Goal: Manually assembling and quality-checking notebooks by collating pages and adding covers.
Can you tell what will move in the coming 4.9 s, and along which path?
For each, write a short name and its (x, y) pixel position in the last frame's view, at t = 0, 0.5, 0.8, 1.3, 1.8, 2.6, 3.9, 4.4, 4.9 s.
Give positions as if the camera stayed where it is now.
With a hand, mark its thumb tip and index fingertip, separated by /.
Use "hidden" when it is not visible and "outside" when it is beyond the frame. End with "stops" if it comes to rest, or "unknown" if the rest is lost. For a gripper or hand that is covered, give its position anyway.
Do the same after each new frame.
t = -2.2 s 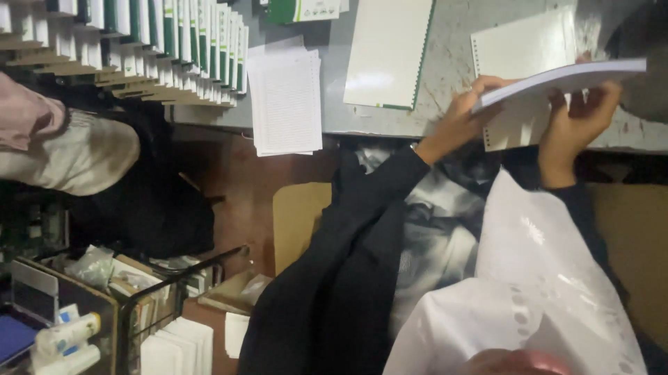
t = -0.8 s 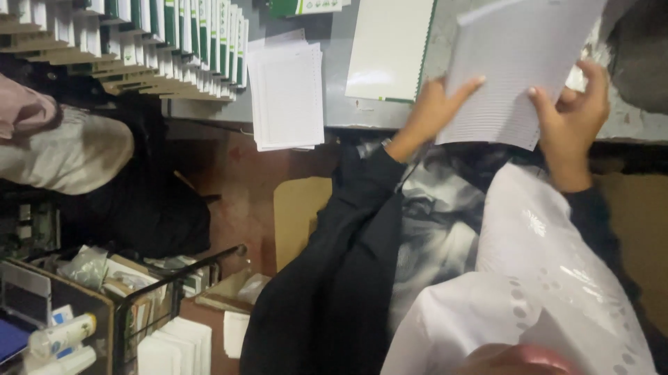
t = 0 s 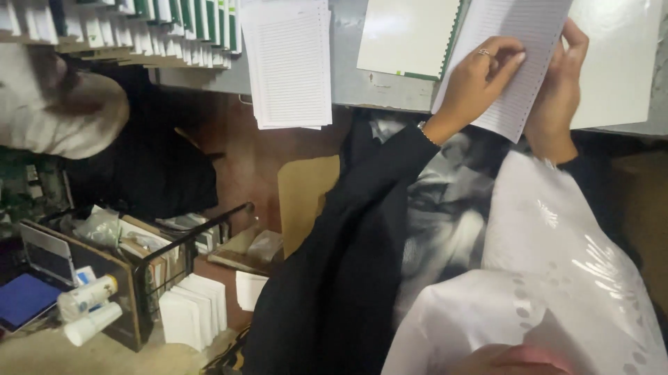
stack of punched notebook pages: (506, 63) (512, 78) (513, 99) (515, 98) (511, 100) stops
left hand: (521, 59)/(523, 50) (521, 49)/(529, 36) (521, 65)/(522, 49) (516, 67)/(518, 56) (519, 71)/(521, 51) (505, 66)/(512, 51) (510, 69)/(510, 51) (519, 77)/(519, 56) (519, 74)/(521, 55)
right hand: (565, 47)/(554, 27) (521, 69)/(564, 39) (519, 81)/(554, 53) (521, 90)/(555, 48) (515, 95)/(550, 54) (514, 97)/(549, 53) (516, 97)/(551, 51) (515, 103)/(551, 60) (516, 98)/(549, 53)

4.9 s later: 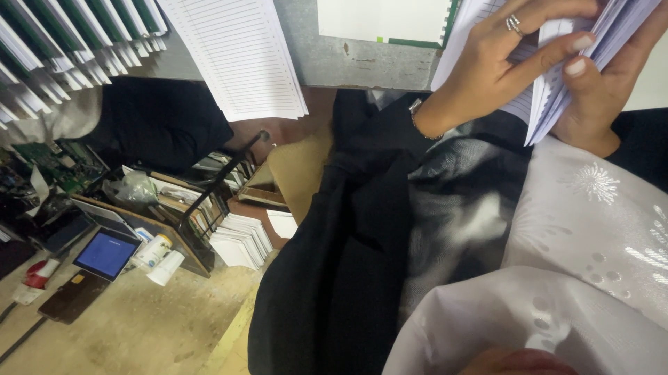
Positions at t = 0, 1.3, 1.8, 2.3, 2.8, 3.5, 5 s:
stack of punched notebook pages: (564, 52) (563, 53) (571, 57) (566, 48) outside outside hidden
plain white back cover: (651, 81) (651, 81) (651, 81) (651, 81) (651, 81) (651, 81) outside
loose lined sheet: hidden hidden hidden (553, 107) (363, 88) (221, 102) (221, 102)
left hand: (582, 45)/(592, 10) (580, 45)/(590, 10) (530, 30)/(531, 25) (521, 45)/(541, 4) (324, 60)/(296, 20) (404, 118)/(406, 112) (644, 47)/outside
right hand: (574, 61)/outside (572, 59)/outside (620, 43)/outside (573, 98)/(592, 50) (481, 169)/(479, 132) (601, 134)/(574, 140) unknown

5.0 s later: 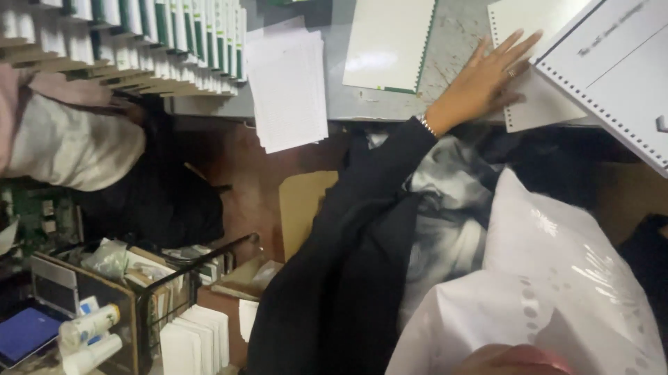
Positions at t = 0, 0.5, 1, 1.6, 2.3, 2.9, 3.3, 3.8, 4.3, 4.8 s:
stack of punched notebook pages: hidden hidden (529, 70) (545, 78) (541, 70) (533, 63) (522, 79) stops
plain white back cover: (532, 68) (490, 72) (520, 109) (520, 109) (520, 109) (520, 109) (520, 109) hidden hidden hidden
left hand: (527, 99)/(539, 61) (537, 127)/(500, 68) (432, 48)/(441, 22) (472, 71)/(480, 52) (464, 66)/(470, 44) (456, 59)/(447, 27) (459, 71)/(451, 38) (459, 67)/(452, 35) (460, 56)/(452, 33) (462, 55)/(448, 36)

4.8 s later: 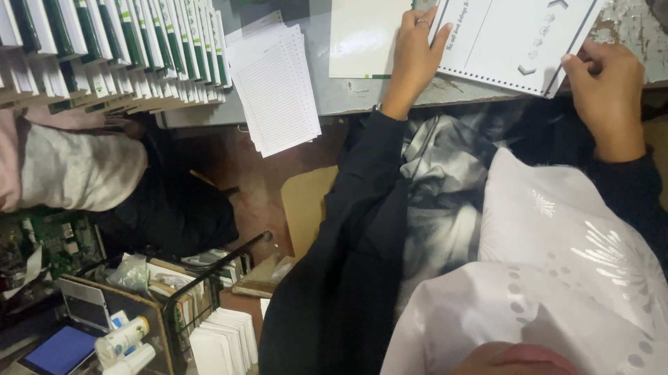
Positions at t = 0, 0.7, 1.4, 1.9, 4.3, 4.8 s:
stack of punched notebook pages: (514, 36) (498, 37) (493, 35) (493, 35) (501, 2) outside
left hand: (447, 25)/(431, 6) (428, 71)/(419, 47) (430, 88)/(419, 62) (430, 86)/(419, 59) (440, 93)/(425, 64) (439, 83)/(425, 52)
right hand: (568, 58)/(580, 75) (579, 45)/(586, 19) (553, 79)/(587, 38) (563, 73)/(588, 35) unknown

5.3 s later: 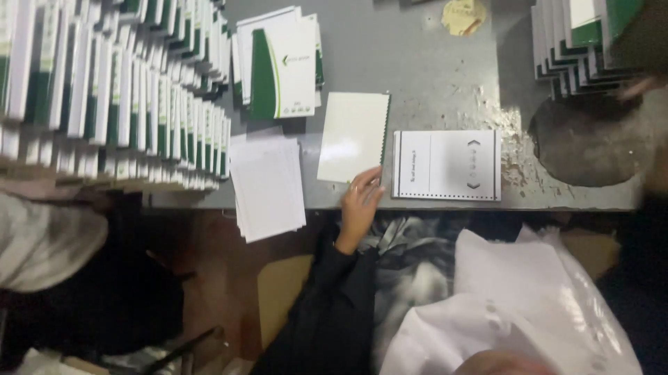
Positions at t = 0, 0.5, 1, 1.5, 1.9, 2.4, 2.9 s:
black smartphone: hidden (414, 199) (398, 193) (441, 231) (410, 218) (413, 210) (410, 209)
left hand: (383, 188)/(377, 171) (376, 168)/(432, 182) (340, 176)/(403, 171) (418, 192)/(454, 204) (372, 179)/(430, 190) (375, 177)/(429, 185) (375, 179)/(422, 182)
right hand: (611, 136)/(637, 98) (430, 222)/(426, 179) (428, 223)/(435, 205) (458, 192)/(454, 179) (462, 218)/(434, 220) (441, 224)/(428, 224) (430, 246)/(418, 224)

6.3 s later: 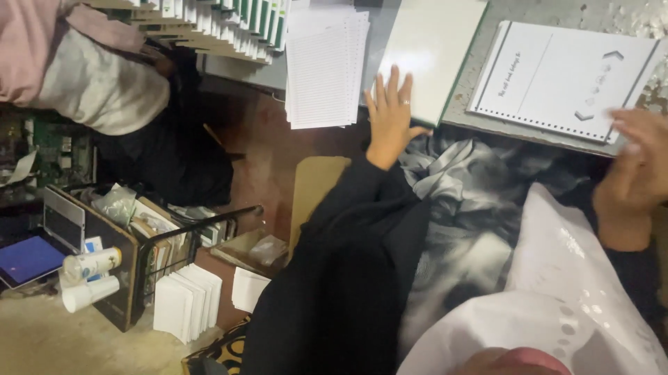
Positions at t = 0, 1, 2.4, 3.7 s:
stack of punched notebook pages: (564, 81) (564, 81) hidden (550, 89)
green and white front cover: (430, 57) (544, 98) (563, 74) (538, 121)
left hand: (429, 134)/(408, 74) (458, 91)/(447, 56) (473, 97)/(456, 64) (457, 128)/(453, 103)
right hand: (638, 144)/(613, 128) (603, 133)/(648, 86) (645, 88)/outside (584, 147)/(593, 136)

